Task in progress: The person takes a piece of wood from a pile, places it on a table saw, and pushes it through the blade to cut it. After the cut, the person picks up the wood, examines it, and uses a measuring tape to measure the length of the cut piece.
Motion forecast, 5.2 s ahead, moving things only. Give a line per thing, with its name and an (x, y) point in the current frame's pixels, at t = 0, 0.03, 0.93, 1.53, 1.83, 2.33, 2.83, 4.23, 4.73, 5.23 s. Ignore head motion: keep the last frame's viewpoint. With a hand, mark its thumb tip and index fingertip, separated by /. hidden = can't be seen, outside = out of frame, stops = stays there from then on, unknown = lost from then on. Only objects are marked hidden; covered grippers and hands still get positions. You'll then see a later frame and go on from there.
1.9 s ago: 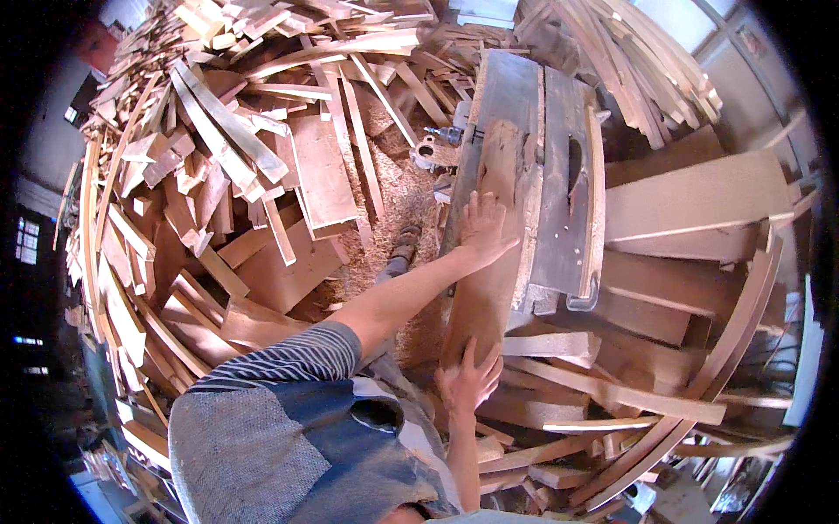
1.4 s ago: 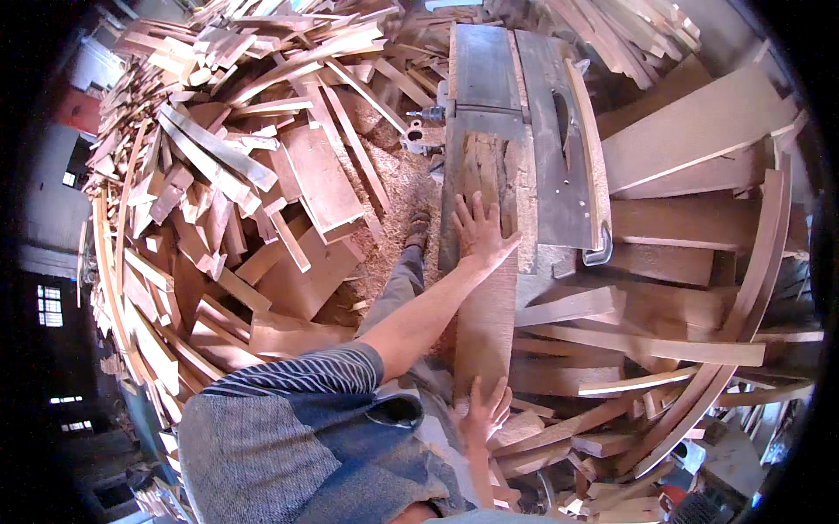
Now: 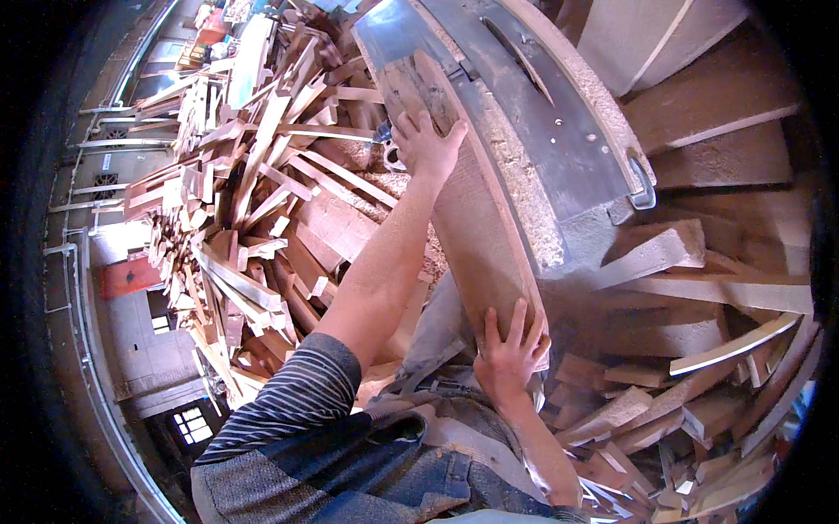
thick reddish wooden beam: (459, 196) (459, 196) (448, 159) (425, 97) (391, 76) (375, 52) (373, 45) (447, 146) (510, 269) (484, 238)
left hand: (463, 126)/(420, 112) (463, 125)/(420, 111) (446, 88)/(406, 77) (405, 152)/(386, 148) (451, 278)/(436, 273) (459, 267)/(442, 263) (453, 267)/(435, 261) (473, 192)/(439, 175) (533, 228)/(485, 204) (490, 174)/(447, 157)
right hand: (494, 347)/(494, 313) (494, 346)/(493, 312) (469, 307)/(478, 270) (454, 213)/(460, 174) (435, 155)/(434, 118) (415, 90)/(415, 60) (407, 75)/(412, 45) (505, 297)/(513, 246) (538, 418)/(549, 387) (510, 388)/(521, 350)

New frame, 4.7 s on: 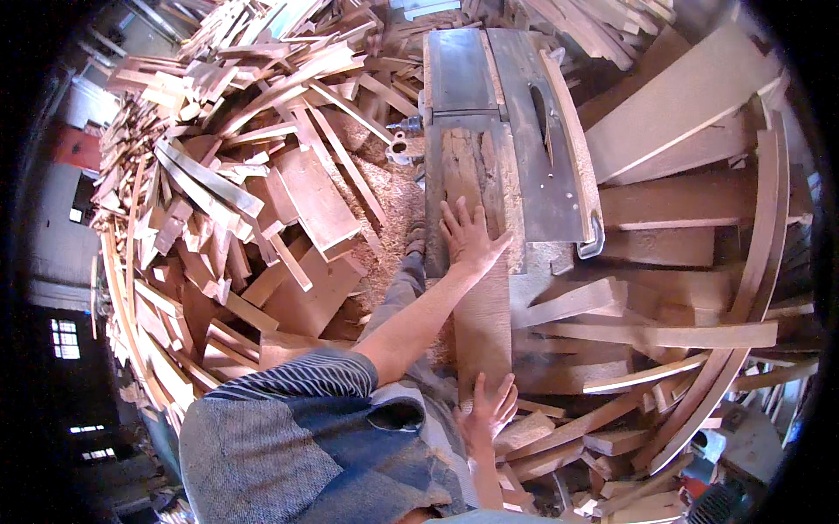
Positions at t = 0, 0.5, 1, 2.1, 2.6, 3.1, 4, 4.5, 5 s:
thick reddish wooden beam: (480, 262) (469, 230) (468, 200) (468, 153) (465, 110) (456, 62) (450, 36) (437, 67) (463, 154)
left hand: (509, 237)/(477, 207) (491, 188)/(463, 162) (487, 159)/(458, 135) (481, 111)/(455, 89) (481, 58)/(457, 51) (386, 238)/(368, 226) (392, 244)/(378, 238) (420, 169)/(438, 179) (437, 205)/(471, 199)
right hand: (460, 409)/(483, 374) (446, 368)/(468, 333) (449, 329)/(465, 302) (446, 262)/(462, 231) (445, 180)/(462, 151) (450, 114)/(466, 93) (465, 83)/(478, 54) (455, 134)/(484, 102) (533, 249)/(518, 240)

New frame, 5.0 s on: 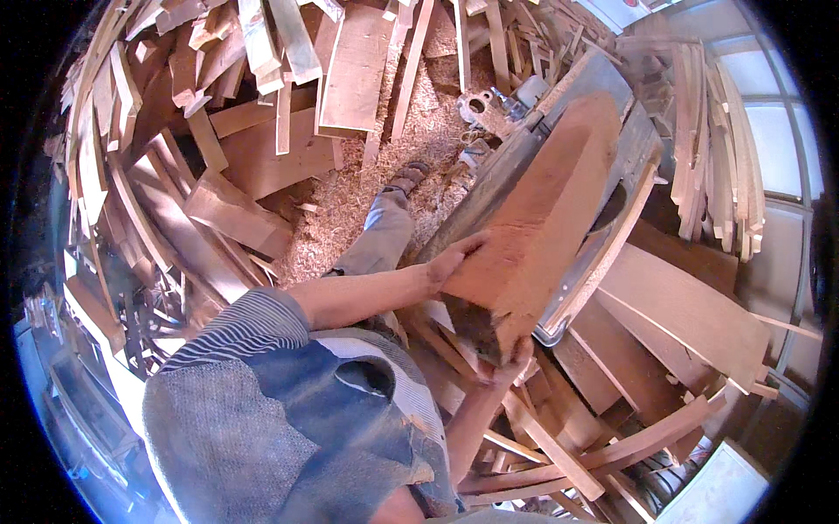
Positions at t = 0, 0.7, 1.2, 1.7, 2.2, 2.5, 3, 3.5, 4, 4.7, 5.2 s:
thick reddish wooden beam: (548, 216) (558, 235) (556, 229) (552, 215) (556, 219) (559, 227) (549, 218) (531, 228) (524, 233) stops
left hand: (489, 233)/(516, 251) (498, 246)/(524, 271) (495, 239)/(518, 262) (483, 235)/(496, 250) (508, 261)/(512, 252) (515, 277)/(513, 255) (492, 225)/(511, 246) (476, 255)/(477, 243) (471, 280)/(470, 257) (394, 260)/(393, 229) (389, 265)/(393, 232)
right hand: (526, 343)/(517, 312) (519, 356)/(517, 326) (516, 347)/(504, 314) (509, 344)/(497, 312) (519, 348)/(502, 314) (512, 352)/(498, 314) (492, 341)/(479, 305) (460, 334)/(453, 313) (454, 332)/(448, 315) (343, 395)/(345, 395) (359, 368)/(361, 367)

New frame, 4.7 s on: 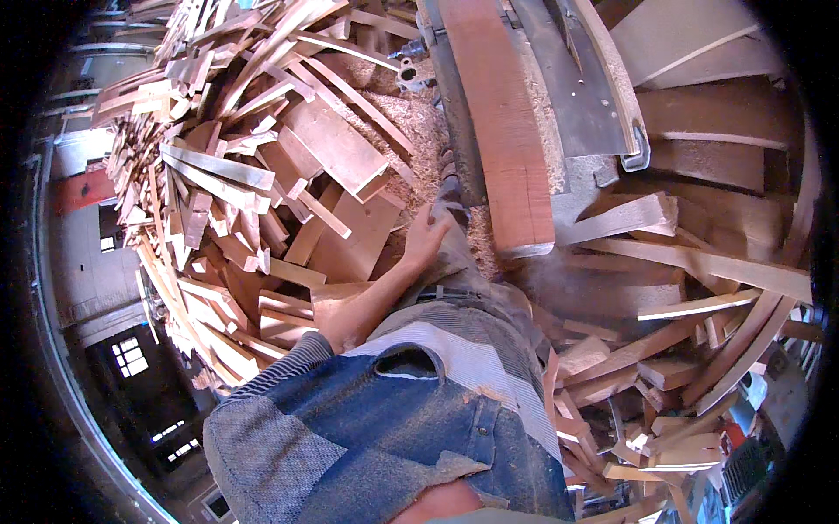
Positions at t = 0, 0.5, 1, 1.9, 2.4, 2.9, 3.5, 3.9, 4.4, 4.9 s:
yellow tape measure: hidden hidden hidden (590, 371) (475, 240) (483, 259) (428, 222) (430, 210) stops
left hand: (449, 222)/(433, 204) (449, 229)/(435, 205) (459, 238)/(452, 220) (499, 253)/(498, 238) (472, 206)/(500, 224) (497, 262)/(497, 252) (452, 206)/(444, 215) (457, 196)/(453, 203) stops
right hand: (526, 370)/(530, 369) (521, 335)/(524, 333) (526, 334)/(531, 331) (587, 374)/(595, 366) (487, 258)/(482, 236) (504, 253)/(499, 253) (556, 172)/(555, 181) (556, 168)/(559, 175) stops

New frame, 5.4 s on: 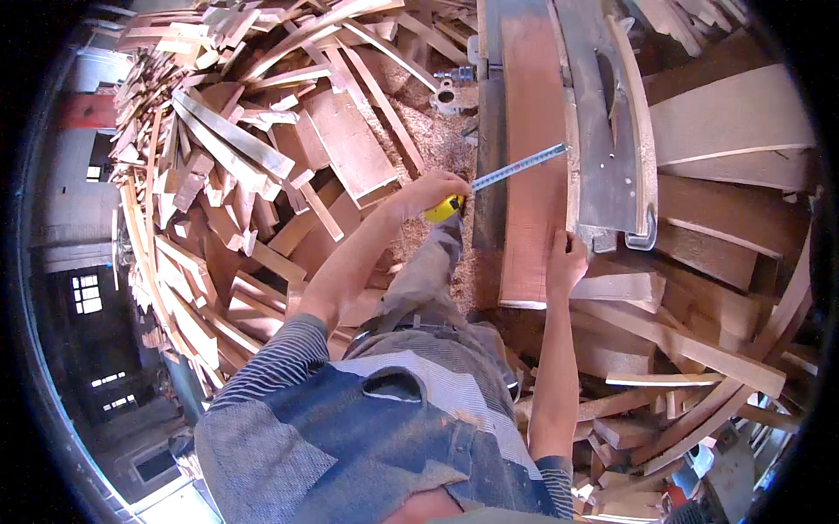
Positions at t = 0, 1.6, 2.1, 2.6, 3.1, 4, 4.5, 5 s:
thick reddish wooden beam: (535, 151) (531, 155) (536, 153) (517, 150) (512, 146) (507, 137) (503, 134) (500, 134)
yellow tape measure: (443, 207) (443, 264) (486, 294) (475, 286) (443, 271) (411, 120) stops
left hand: (467, 190)/(462, 200) (462, 246)/(463, 254) (505, 271)/(506, 277) (493, 262)/(499, 268) (458, 249)/(460, 257) (436, 103)/(434, 113) stops
right hand: (560, 232)/(563, 235) (559, 268)/(556, 258) (550, 289)/(555, 262) (506, 287)/(550, 254) (518, 290)/(555, 260) (518, 297)/(558, 264) stops

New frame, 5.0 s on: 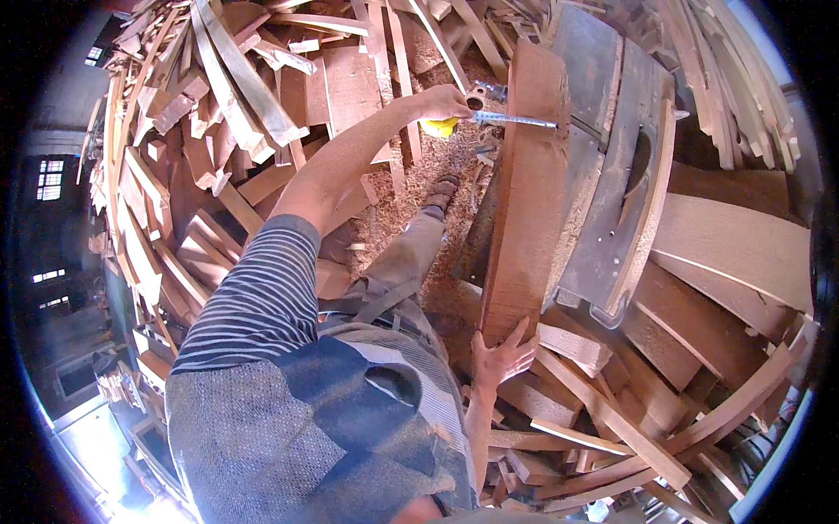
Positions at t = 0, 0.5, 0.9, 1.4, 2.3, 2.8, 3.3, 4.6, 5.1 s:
thick reddish wooden beam: (530, 189) (530, 188) (530, 188) (530, 188) (529, 188) (527, 186) (530, 193) (503, 206) (501, 205)
yellow tape measure: (439, 126) (439, 125) (439, 126) (439, 124) (443, 122) (441, 122) (435, 133) (454, 255) (459, 253)
left hand: (472, 116)/(461, 120) (471, 116)/(463, 119) (471, 115)/(463, 119) (474, 115)/(463, 119) (477, 114)/(468, 118) (475, 112)/(466, 117) (475, 118)/(464, 126) (503, 240)/(457, 188) (507, 242)/(461, 188)
right hand: (481, 334)/(529, 319) (482, 335)/(530, 318) (481, 334)/(529, 318) (481, 334)/(528, 318) (478, 335)/(526, 319) (480, 336)/(527, 319) (478, 334)/(526, 319) (454, 329)/(471, 317) (449, 329)/(471, 318)

